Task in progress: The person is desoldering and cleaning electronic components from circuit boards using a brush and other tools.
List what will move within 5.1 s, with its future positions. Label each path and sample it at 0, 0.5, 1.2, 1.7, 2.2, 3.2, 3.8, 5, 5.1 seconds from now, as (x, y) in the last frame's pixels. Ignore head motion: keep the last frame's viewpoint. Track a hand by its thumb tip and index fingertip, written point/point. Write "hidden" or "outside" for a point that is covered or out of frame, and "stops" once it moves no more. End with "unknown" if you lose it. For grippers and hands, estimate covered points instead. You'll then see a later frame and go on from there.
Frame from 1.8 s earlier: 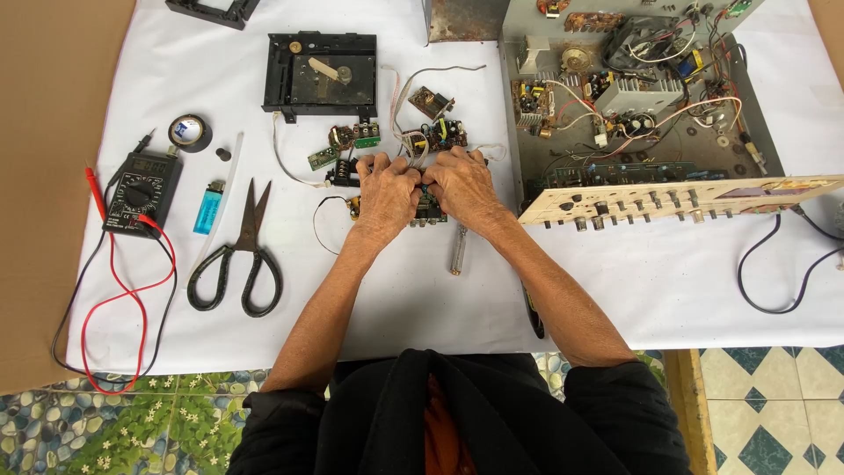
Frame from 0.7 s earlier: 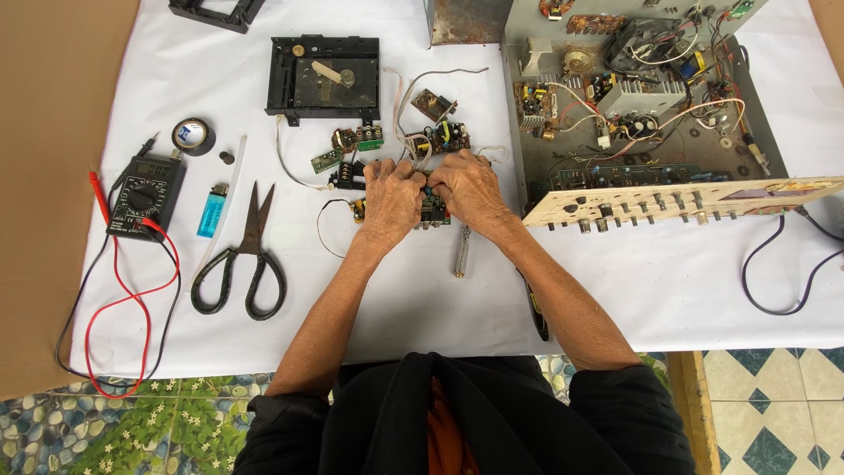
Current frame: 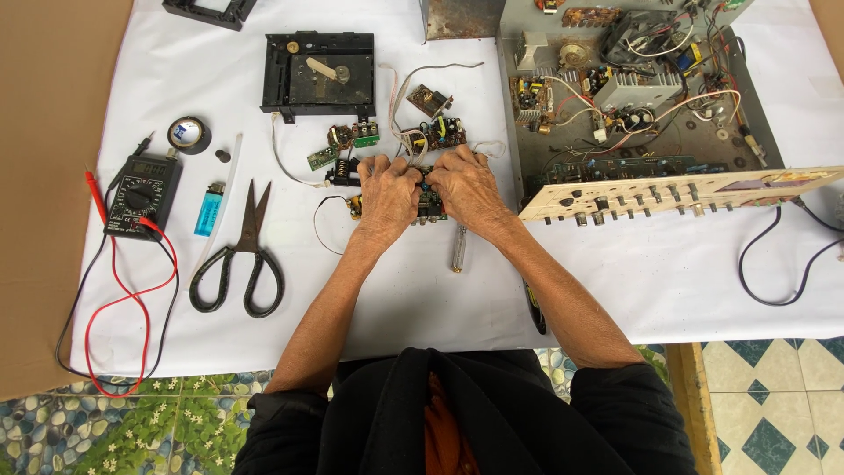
right hand: (428, 180)/(433, 184) (421, 184)/(435, 188) (425, 182)/(425, 178) (430, 186)/(429, 185) (434, 184)/(428, 181) (424, 179)/(429, 176) (453, 182)/(446, 182) (440, 180)/(428, 174) (445, 176)/(426, 167)

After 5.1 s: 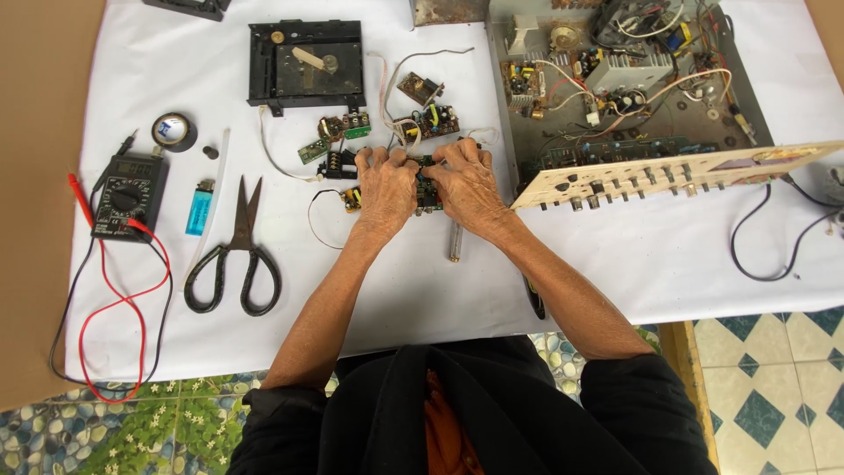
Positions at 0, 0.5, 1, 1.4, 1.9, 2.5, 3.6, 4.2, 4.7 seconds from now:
right hand: (438, 165)/(418, 156) (435, 183)/(420, 170) (463, 225)/(449, 211) (496, 236)/(485, 229) (503, 236)/(490, 231) (501, 239)/(492, 238) (493, 241)/(484, 241) (478, 235)/(468, 231) (479, 236)/(469, 234)

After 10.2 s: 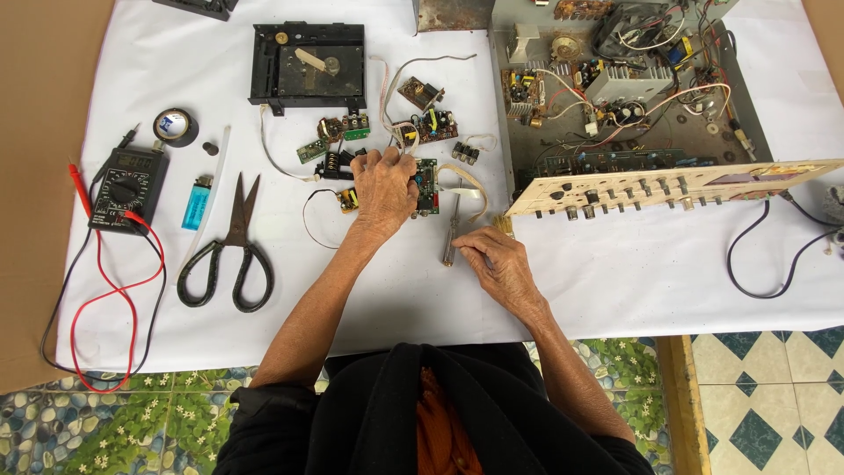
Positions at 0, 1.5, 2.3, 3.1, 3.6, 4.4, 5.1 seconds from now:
right hand: (462, 244)/(454, 243) (462, 238)/(452, 236) (424, 193)/(414, 154) (420, 188)/(415, 163) (414, 176)/(408, 168) (427, 171)/(416, 163) (417, 179)/(422, 179)

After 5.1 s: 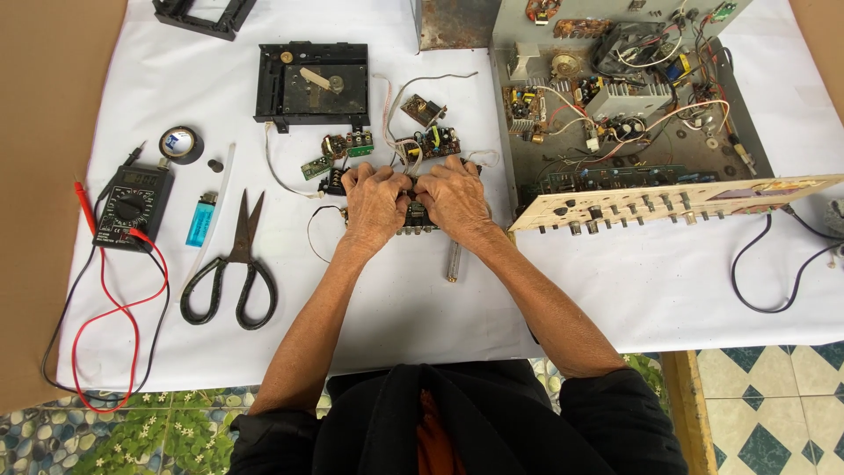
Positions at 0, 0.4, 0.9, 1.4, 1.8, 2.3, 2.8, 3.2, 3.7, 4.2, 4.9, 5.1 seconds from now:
clear-handled tester screwdriver: (455, 256) (455, 256) (455, 256) (455, 256) (455, 256) (455, 256) (455, 256) (455, 256) (455, 256) (455, 256) (455, 256) (469, 231)
left hand: (402, 202)/(405, 195) (401, 201)/(404, 194) (400, 203)/(404, 193) (401, 202)/(405, 194) (403, 203)/(406, 193) (401, 202)/(405, 194) (402, 197)/(407, 190) (402, 199)/(406, 188) (403, 192)/(405, 183) (284, 251)/(275, 237) (390, 229)/(390, 214) (398, 197)/(399, 188)
right hand: (418, 196)/(423, 197) (419, 196)/(423, 198) (415, 199)/(419, 192) (426, 183)/(429, 186) (426, 189)/(434, 194) (427, 190)/(432, 191) (427, 184)/(437, 195) (423, 186)/(433, 189) (431, 189)/(434, 193) (483, 239)/(474, 237) (461, 264)/(449, 268) (460, 259)/(446, 260)

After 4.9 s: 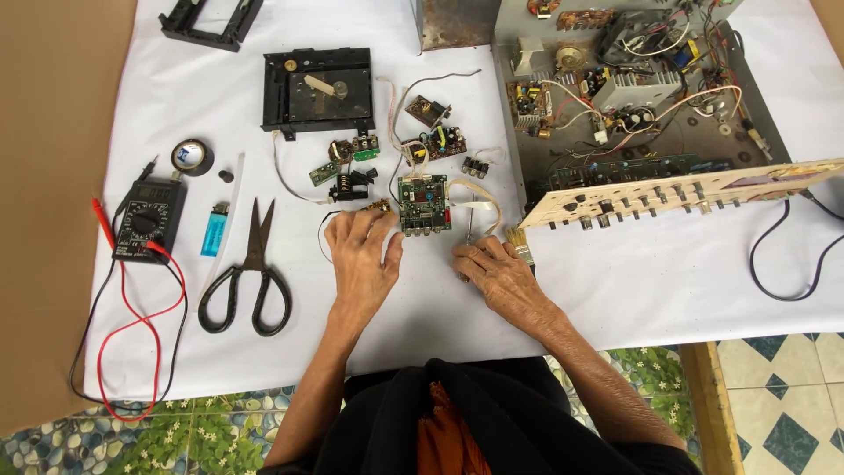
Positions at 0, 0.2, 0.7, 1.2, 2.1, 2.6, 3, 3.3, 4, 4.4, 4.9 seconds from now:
clear-handled tester screwdriver: (468, 241) (476, 238) (478, 164) (473, 165) (464, 170) (470, 175) (473, 175) (470, 178) (469, 179) (467, 180) (474, 184)
left hand: (399, 234)/(398, 219) (405, 202)/(406, 193) (421, 205)/(420, 190) (420, 202)/(418, 195) (418, 200)/(419, 195) (420, 203)/(419, 199) (420, 205)/(419, 199) (419, 204)/(417, 199) stops
right hand: (471, 266)/(460, 270) (470, 260)/(456, 262) (461, 158)/(462, 160) (456, 157)/(456, 163) (449, 163)/(452, 167) (459, 166)/(462, 171) (464, 166)/(464, 172) (466, 167)/(466, 171) (457, 172)/(460, 173) (455, 177)/(460, 169) (464, 175)/(470, 172)

